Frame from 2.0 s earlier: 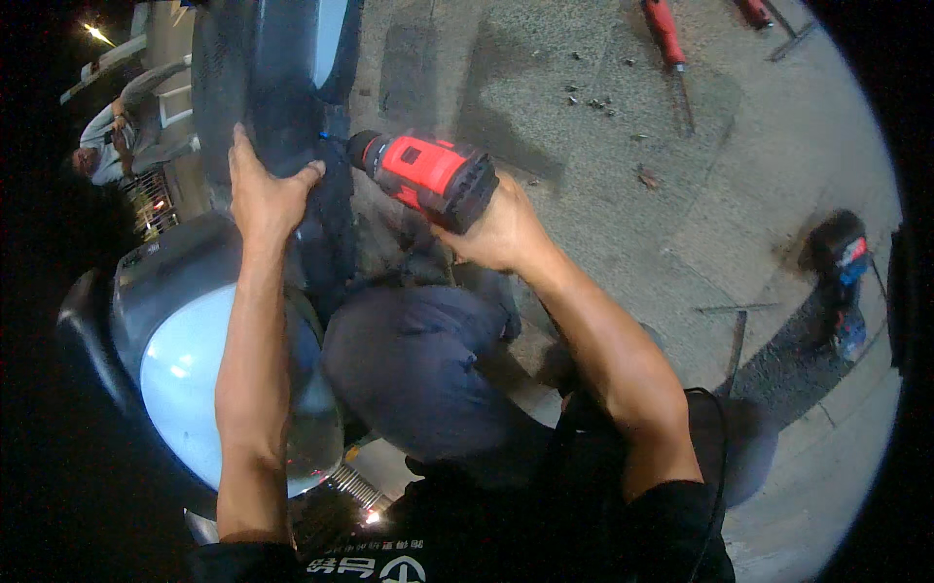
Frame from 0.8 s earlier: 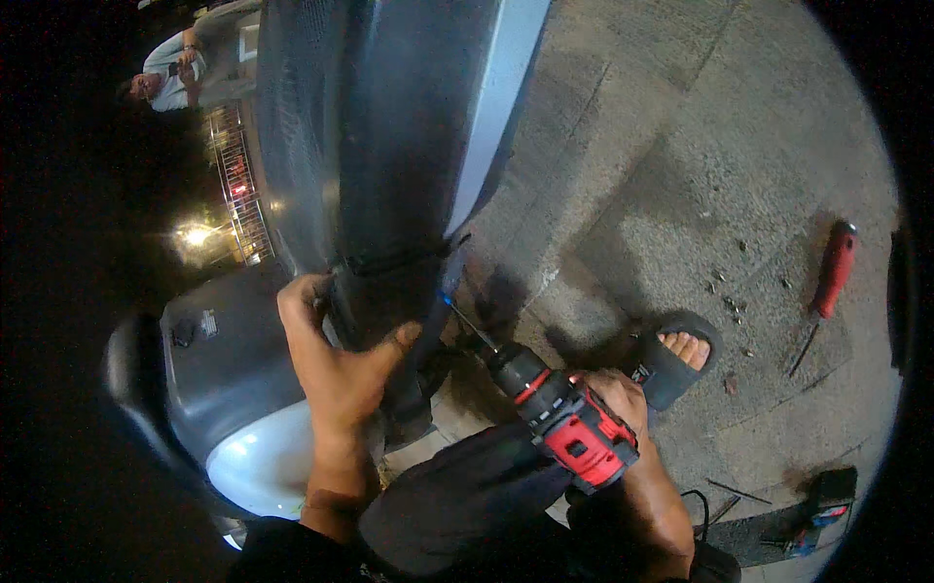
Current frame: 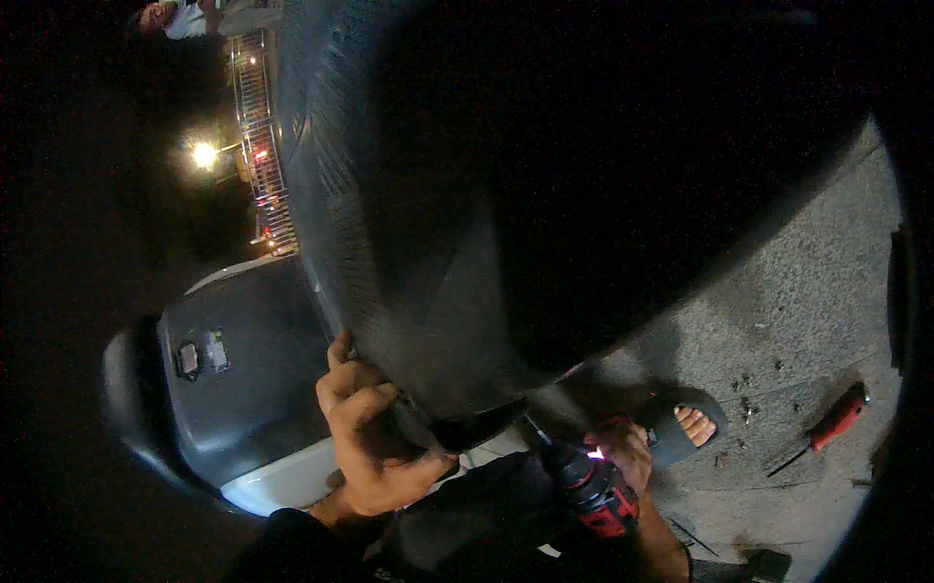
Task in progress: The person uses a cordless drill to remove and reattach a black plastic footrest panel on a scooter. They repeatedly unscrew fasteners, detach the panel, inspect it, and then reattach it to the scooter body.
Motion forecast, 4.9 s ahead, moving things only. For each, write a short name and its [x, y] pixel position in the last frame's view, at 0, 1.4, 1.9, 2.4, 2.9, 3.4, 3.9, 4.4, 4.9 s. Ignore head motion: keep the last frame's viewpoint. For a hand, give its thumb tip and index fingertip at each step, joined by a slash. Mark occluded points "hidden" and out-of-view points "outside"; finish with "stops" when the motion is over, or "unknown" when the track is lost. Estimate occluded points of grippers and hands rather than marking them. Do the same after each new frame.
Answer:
red and black cordless drill: [595, 493] [583, 511] [592, 528] [590, 523] [598, 522] [599, 494] [604, 474] [590, 472] [574, 482]
black plastic footrest panel: [445, 423] [462, 418] [461, 421] [459, 421] [444, 420] [440, 393] [430, 361] [431, 345] [416, 329]
left hand: [456, 447]/[384, 387] [467, 439]/[397, 380] [468, 435]/[395, 379] [468, 438]/[394, 380] [469, 432]/[374, 372] [477, 394]/[368, 307] [469, 383]/[367, 302] [462, 363]/[352, 287] [451, 356]/[352, 281]
right hand: [589, 454]/[594, 446] [587, 474]/[587, 465] [588, 486]/[585, 477] [591, 487]/[596, 476] [593, 484]/[599, 470] [595, 470]/[602, 450] [588, 475]/[609, 438] [577, 485]/[604, 449] [564, 494]/[598, 461]

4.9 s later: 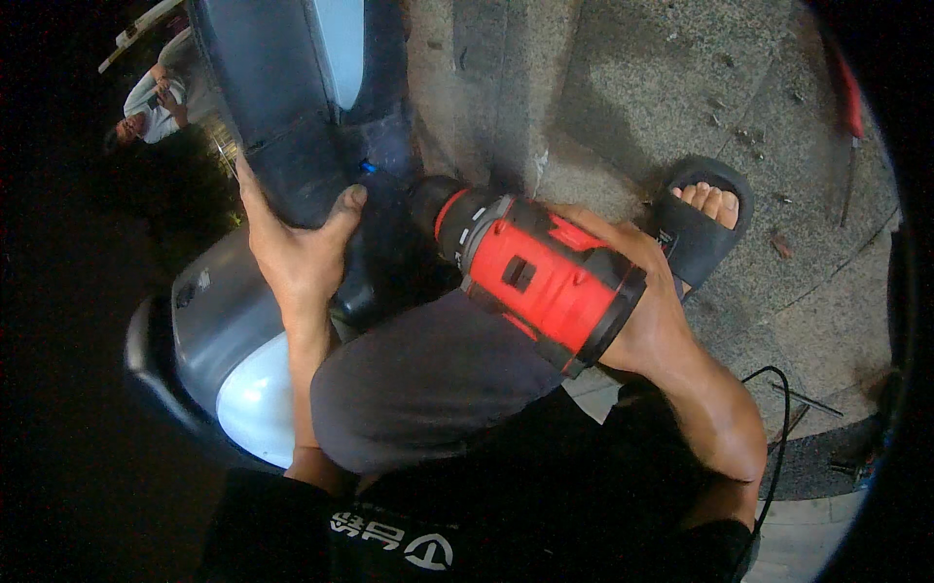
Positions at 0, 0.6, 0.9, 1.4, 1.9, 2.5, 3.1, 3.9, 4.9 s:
red and black cordless drill: [537, 277] [517, 281] [533, 264] [668, 243] [663, 228] [743, 48] outside stops
black plastic footrest panel: [328, 189] [329, 197] [330, 193] [335, 193] [330, 185] [358, 213] [365, 217] [528, 243] [576, 228]
left hand: [354, 191]/[252, 152] [354, 185]/[248, 156] [348, 187]/[251, 171] [354, 190]/[247, 165] [343, 187]/[258, 162] [433, 362]/[496, 306] [363, 319]/[403, 266] [550, 340]/[546, 316] [579, 340]/[571, 328]
right hand: [539, 306]/[541, 224] [535, 296]/[529, 229] [541, 297]/[536, 232] [658, 273]/[661, 199] [660, 259]/[665, 181] [786, 96]/[770, 15] [511, 32]/outside [493, 37]/[505, 64] [521, 157]/[501, 152]

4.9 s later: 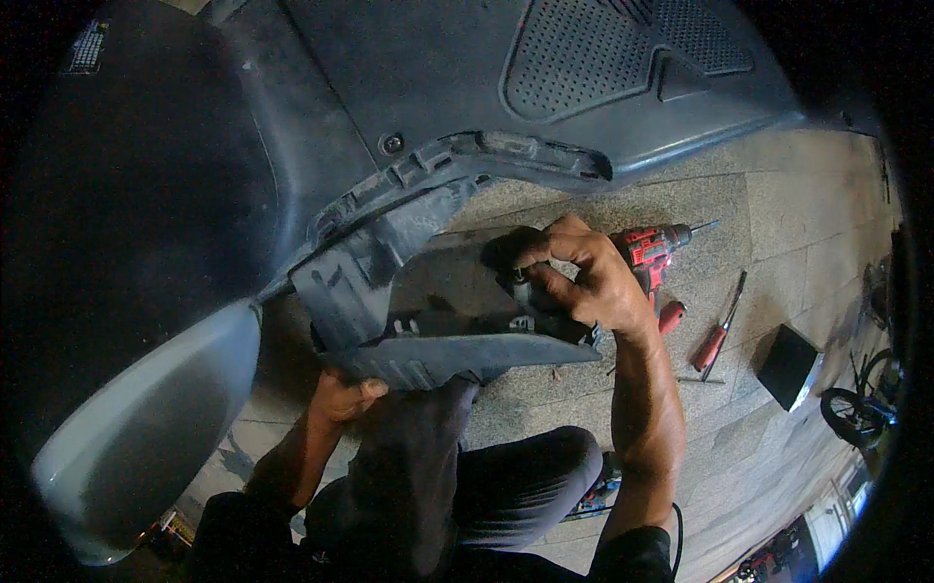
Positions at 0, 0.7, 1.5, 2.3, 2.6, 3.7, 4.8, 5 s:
red and black cordless drill: [649, 254] [649, 254] [649, 254] [649, 279] [633, 367] [604, 353] [599, 364] [612, 376]
black plastic footrest panel: [460, 313] [412, 398] [412, 355] [453, 237] [473, 246] [481, 257] stops
left hand: [378, 389]/[379, 378] [346, 387]/[351, 343] [344, 353]/[354, 329] [395, 245]/[372, 233] [472, 247]/[450, 198] [493, 257]/[474, 220] [483, 253]/[469, 208] [485, 257]/[470, 211]
right hand: [535, 280]/[527, 266] [496, 414]/[489, 407] [518, 365]/[517, 358] [631, 310]/[657, 290] [602, 376]/[611, 354] [568, 366]/[577, 340] [568, 380]/[580, 358] [579, 393]/[596, 367]

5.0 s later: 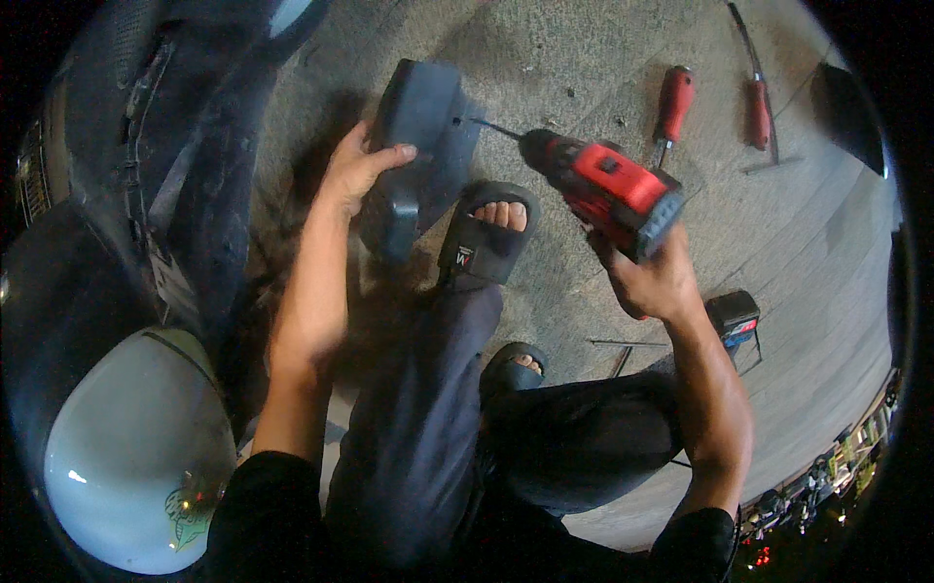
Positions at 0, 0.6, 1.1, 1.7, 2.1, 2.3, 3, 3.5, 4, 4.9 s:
red and black cordless drill: [610, 192] [632, 299] [628, 279] stops
black plastic footrest panel: [419, 154] [418, 166] [424, 171] [310, 260] [332, 258] [344, 270] [240, 205] [239, 191] stops
left hand: [410, 150]/[383, 120] [402, 174]/[375, 125] [418, 194]/[376, 124] [251, 442]/[241, 416] [310, 393]/[325, 335] [312, 400]/[321, 328] [224, 338]/[252, 285] [238, 321]/[257, 282] [242, 320]/[261, 281] [229, 312]/[264, 274]
right hand: [600, 240]/[604, 194] [646, 309]/[646, 282] [610, 267]/[629, 208] [433, 97]/[414, 98] [408, 103]/[405, 114] [446, 123]/[443, 120] [267, 122]/outside [262, 70]/[316, 13] [242, 60]/[306, 19] [245, 55]/[279, 2]

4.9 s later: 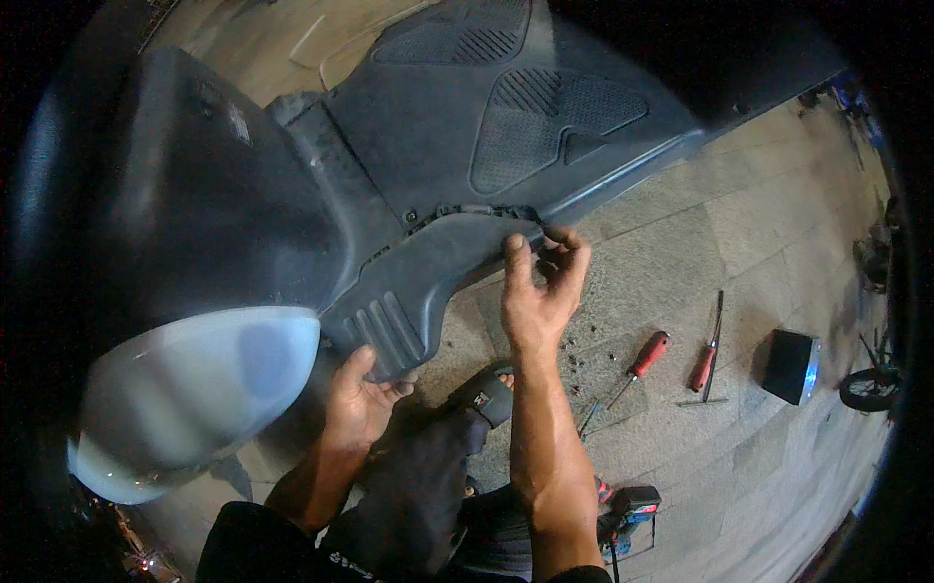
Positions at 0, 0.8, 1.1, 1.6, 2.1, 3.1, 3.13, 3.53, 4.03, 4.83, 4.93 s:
black plastic footrest panel: [423, 284] [423, 298] [417, 290] [421, 280] [442, 281] [404, 251] [403, 250] [418, 264] [424, 263] [441, 268] [443, 274]
left hand: [358, 348]/[388, 341] [368, 360]/[399, 357] [372, 354]/[397, 347] [366, 342]/[398, 339] [482, 256]/[493, 144] [483, 214]/[470, 114] [484, 211]/[467, 110] [486, 228]/[473, 130] [464, 223]/[469, 132] [482, 219]/[475, 142] [486, 219]/[482, 144]
right hand: [512, 240]/[543, 229] [502, 260]/[496, 217] [491, 267]/[495, 214] [488, 267]/[516, 183] [507, 243]/[537, 157] [570, 422]/[583, 413] [571, 429]/[584, 420] [556, 268]/[565, 260] [573, 245]/[579, 241] [438, 305]/[460, 267] [438, 305]/[463, 269]

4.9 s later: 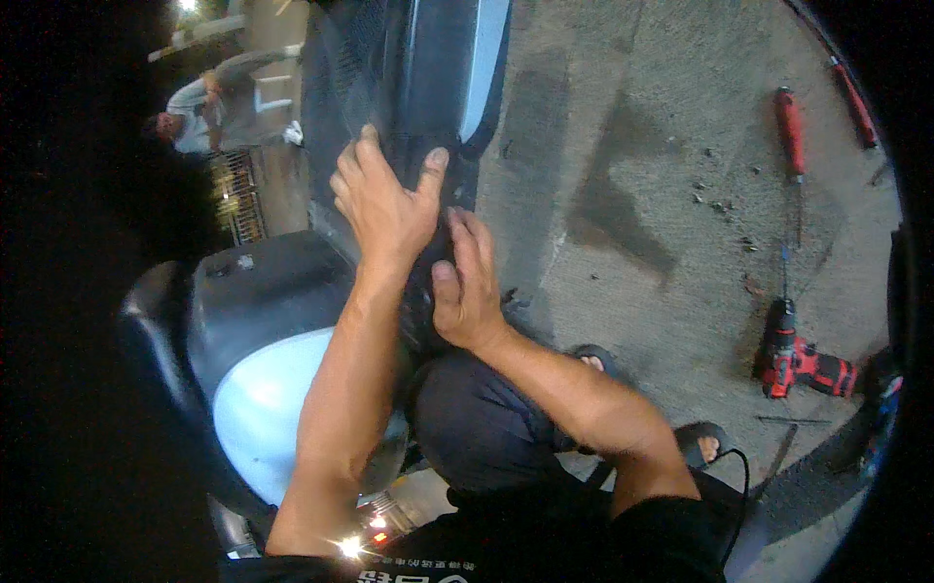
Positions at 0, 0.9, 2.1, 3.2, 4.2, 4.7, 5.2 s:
black plastic footrest panel: [435, 233] [430, 251] [424, 254] [445, 284] [419, 257] [421, 260] [413, 251]
left hand: [437, 161]/[366, 128] [435, 203]/[364, 142] [401, 358]/[433, 336] [437, 387]/[458, 351] [419, 346]/[452, 325] [421, 337]/[462, 321] [410, 325]/[454, 306]
right hand: [437, 262]/[454, 214] [680, 328]/[683, 283] [456, 222]/[469, 173] [466, 215]/[466, 189] [466, 178]/[436, 133] [461, 178]/[412, 145] [453, 169]/[417, 133]

